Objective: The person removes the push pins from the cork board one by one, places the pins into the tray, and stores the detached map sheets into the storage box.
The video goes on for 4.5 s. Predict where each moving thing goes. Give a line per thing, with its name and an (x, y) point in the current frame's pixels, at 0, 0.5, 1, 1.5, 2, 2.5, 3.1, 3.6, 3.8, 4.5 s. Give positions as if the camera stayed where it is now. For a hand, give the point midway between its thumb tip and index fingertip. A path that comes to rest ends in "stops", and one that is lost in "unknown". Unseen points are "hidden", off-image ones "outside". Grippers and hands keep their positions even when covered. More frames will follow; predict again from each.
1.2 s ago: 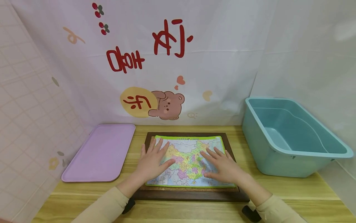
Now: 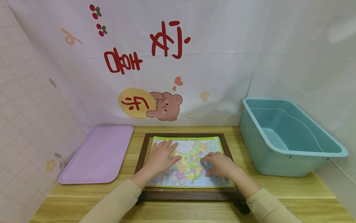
left hand: (180, 151) (184, 147) (186, 143) (187, 138) (186, 135) (188, 135) (188, 139) stops

